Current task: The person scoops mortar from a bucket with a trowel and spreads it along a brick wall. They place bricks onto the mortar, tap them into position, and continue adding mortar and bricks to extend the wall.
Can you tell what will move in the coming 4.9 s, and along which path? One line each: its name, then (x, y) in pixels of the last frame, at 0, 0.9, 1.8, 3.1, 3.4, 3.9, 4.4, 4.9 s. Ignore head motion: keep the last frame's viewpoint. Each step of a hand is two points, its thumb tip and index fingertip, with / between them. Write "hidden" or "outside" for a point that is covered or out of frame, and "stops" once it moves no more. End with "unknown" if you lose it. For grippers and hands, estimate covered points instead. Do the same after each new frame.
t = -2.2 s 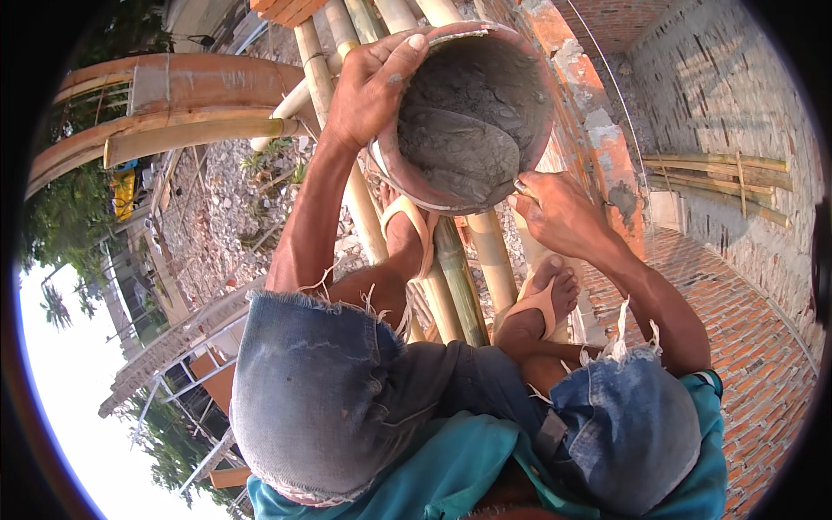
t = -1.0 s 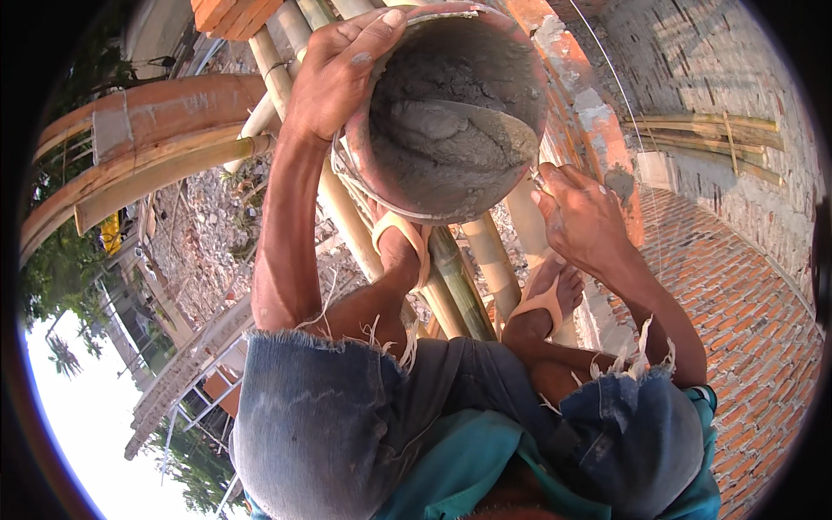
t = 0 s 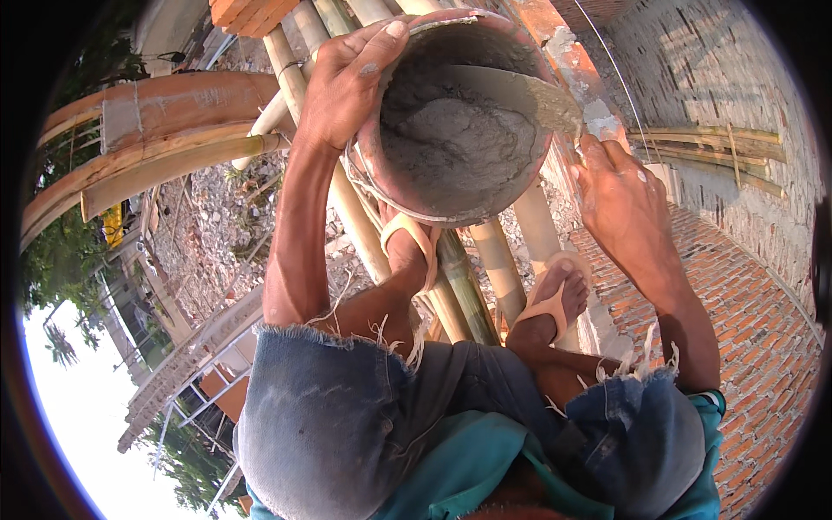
reddish plastic mortar bucket: (452, 120) (450, 120) hidden hidden hidden hidden (374, 99) (503, 158)
steel trowel with wooden handle: (526, 99) (471, 174) (625, 214) (646, 243) (634, 228) (602, 221) (622, 282) (593, 159)
left hand: (398, 23)/(416, 28) (368, 29)/(402, 25) unknown
right hand: (575, 179)/(580, 148) (540, 242)/(528, 238) (621, 261)/(634, 253) (628, 285)/(639, 287) (626, 259)/(636, 261) (592, 264)/(601, 267) (607, 317)/(615, 319) (616, 241)/(622, 222)

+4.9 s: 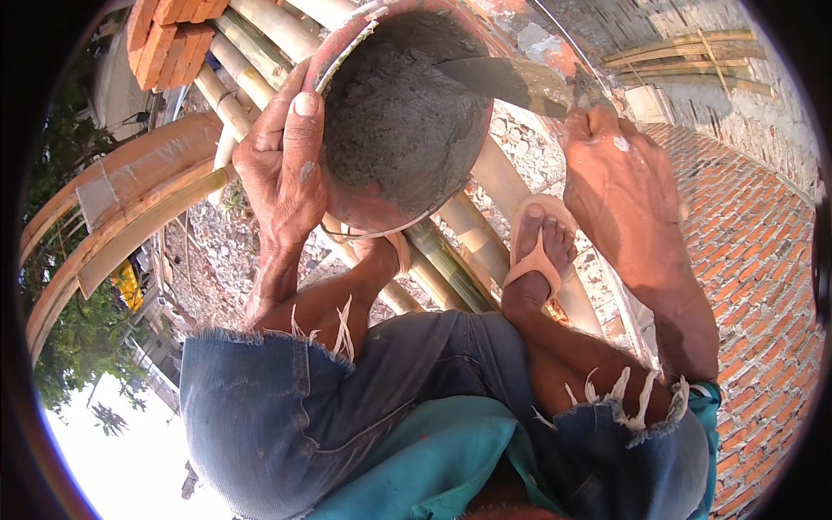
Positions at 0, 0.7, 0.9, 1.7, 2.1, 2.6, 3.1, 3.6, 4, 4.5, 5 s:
reddish plastic mortar bucket: (397, 117) (396, 117) (392, 112) (371, 114) (367, 111) (369, 113) (367, 114) hidden hidden hidden (397, 110)
steel trowel with wooden handle: (523, 83) (466, 149) (453, 177) (632, 202) (617, 208) (648, 202) (645, 192) (599, 186) (598, 197) (602, 204) (516, 127)
left hand: (307, 85)/(319, 53) (287, 90)/(302, 59) (280, 92)/(293, 63) (239, 89)/(257, 63) (234, 93)/(250, 66) (235, 93)/(252, 66) (234, 97)/(244, 71) unknown
right hand: (580, 170)/(581, 146) (527, 201)/(539, 201) (520, 219)/(528, 219) (613, 249)/(627, 245) (615, 254)/(613, 256) (634, 247)/(640, 248) (633, 241)/(630, 245) (593, 218)/(585, 220) (589, 228)/(585, 233) (603, 250)/(612, 251) (569, 200)/(576, 182)

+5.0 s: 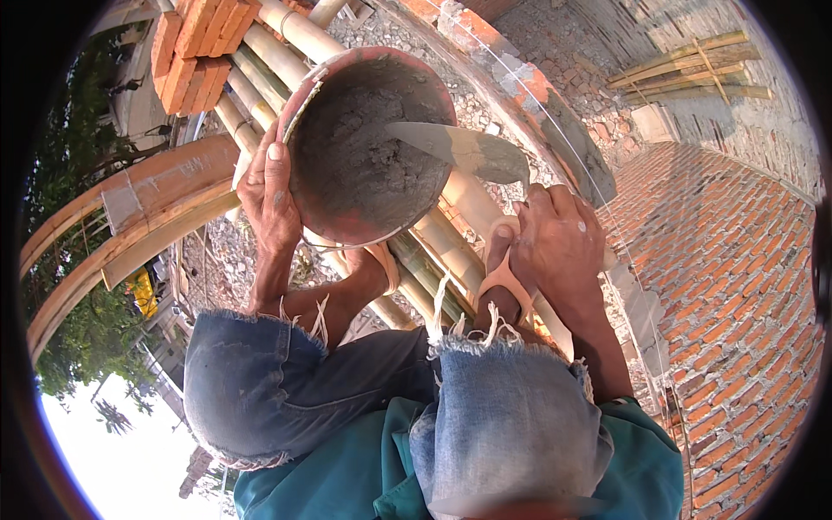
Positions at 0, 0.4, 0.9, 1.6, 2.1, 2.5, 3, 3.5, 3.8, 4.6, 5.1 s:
reddish plastic mortar bucket: (368, 146) (358, 153) (392, 139) (393, 146) (415, 145) (413, 144) (395, 144) (401, 138) (380, 137) (295, 146) (282, 130)
steel trowel with wooden handle: (478, 153) (419, 164) (478, 206) (623, 235) (595, 232) (608, 221) (615, 195) (603, 242) (592, 169) (276, 132) (248, 88)
left hand: (273, 143)/(292, 114) (288, 149)/(297, 117) (261, 145)/(290, 107) (247, 145)/(263, 112) (253, 138)/(278, 98) (253, 138)/(278, 99) (252, 145)/(270, 112) (253, 143)/(277, 105) (253, 140)/(281, 105) (251, 125)/(263, 112) (140, 62)/(144, 57)
right hand: (531, 218)/(538, 201) (466, 177)/(478, 170) (532, 253)/(534, 244) (613, 278)/(621, 277) (592, 278)/(587, 285) (598, 263)/(581, 269) (603, 235)/(615, 230) (610, 288)/(617, 282) (586, 243)/(595, 236) (346, 131)/(331, 120) (214, 42)/(220, 12)

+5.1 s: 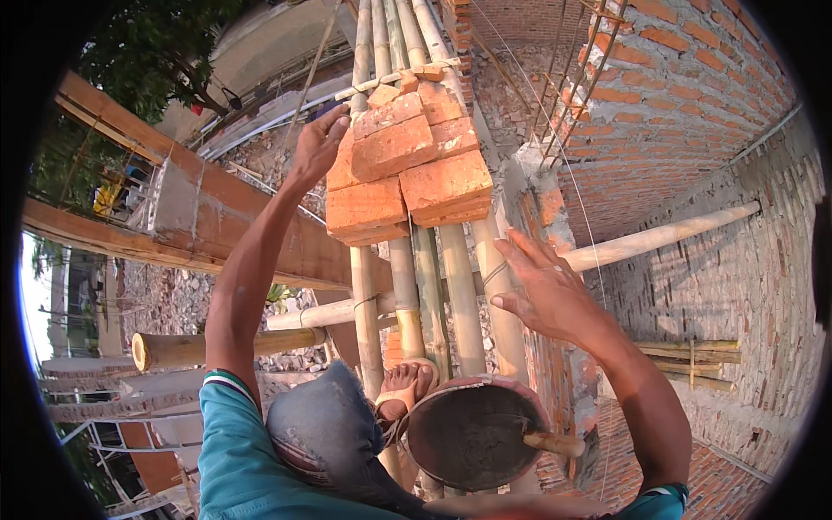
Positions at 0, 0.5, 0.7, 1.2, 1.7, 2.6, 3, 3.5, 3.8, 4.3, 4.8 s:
steel trowel with wooden handle: (533, 439) hidden hidden hidden (539, 423) (722, 469) (749, 487) hidden (728, 493) hidden (705, 463)
broken orange half brick: (383, 95) (393, 102) (392, 105) (353, 50) (411, 73) (707, 344) (707, 375) (698, 380) (692, 381) (691, 394) (693, 410)
left hand: (352, 119)/(350, 108) (392, 106)/(378, 93) (393, 121)/(382, 88) (333, 42)/(370, 45) (381, 54)/(443, 50) (710, 368)/(702, 351) (717, 376)/(710, 381) (708, 381)/(703, 380) (704, 384)/(696, 383) (702, 391)/(697, 397) (704, 407)/(700, 414)
right hand: (493, 302)/(503, 248) (417, 218)/(453, 160) (414, 220)/(451, 160) (416, 211)/(452, 155) (519, 430)/(521, 403) (658, 468)/(664, 465) (694, 477)/(697, 476) (693, 475)/(690, 479) (678, 474)/(679, 473) (677, 473)/(674, 477) (663, 465)/(661, 470)

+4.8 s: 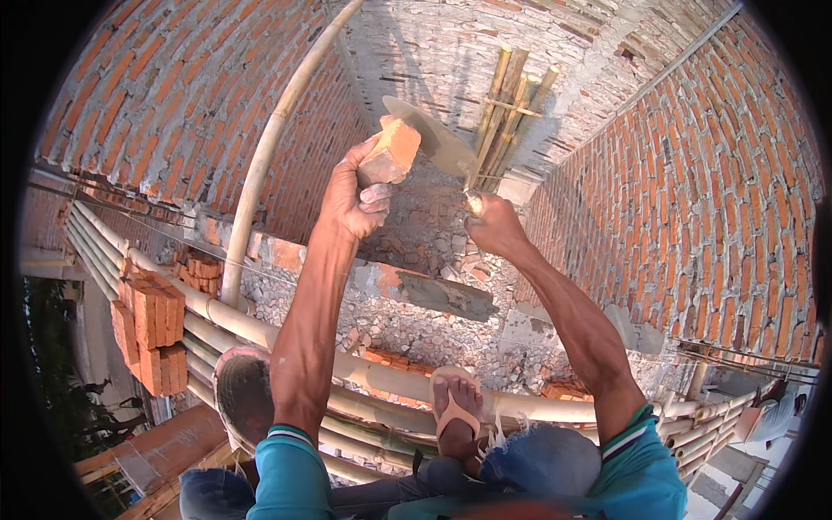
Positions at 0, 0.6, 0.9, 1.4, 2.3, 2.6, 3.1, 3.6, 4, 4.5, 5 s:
steel trowel with wooden handle: (442, 147) (507, 194) (523, 238) (492, 241) (625, 348) (524, 390) (517, 333) (500, 311) (499, 316) (528, 325) (505, 325)
broken orange half brick: (390, 152) (414, 186) (469, 238) (477, 300) (474, 305) (475, 300) (474, 300) (474, 299) (474, 302) stops
left hand: (364, 143)/(385, 146) (398, 190)/(389, 172) (397, 280)/(377, 264) (470, 324)/(464, 278) (467, 324)/(472, 280) (475, 299)/(467, 269) (473, 299)/(468, 277) (474, 293)/(467, 277) (472, 292)/(467, 277) (477, 302)/(470, 271) (475, 315)/(473, 283)
right hand: (472, 206)/(482, 211) (465, 213)/(466, 194) (492, 231)/(496, 211) (490, 294)/(497, 285) (584, 421)/(589, 414) (538, 432)/(524, 441) (491, 371)/(493, 375) (475, 356)/(479, 359) (470, 363)/(476, 366) (495, 361)/(493, 367) (488, 353)/(482, 365)

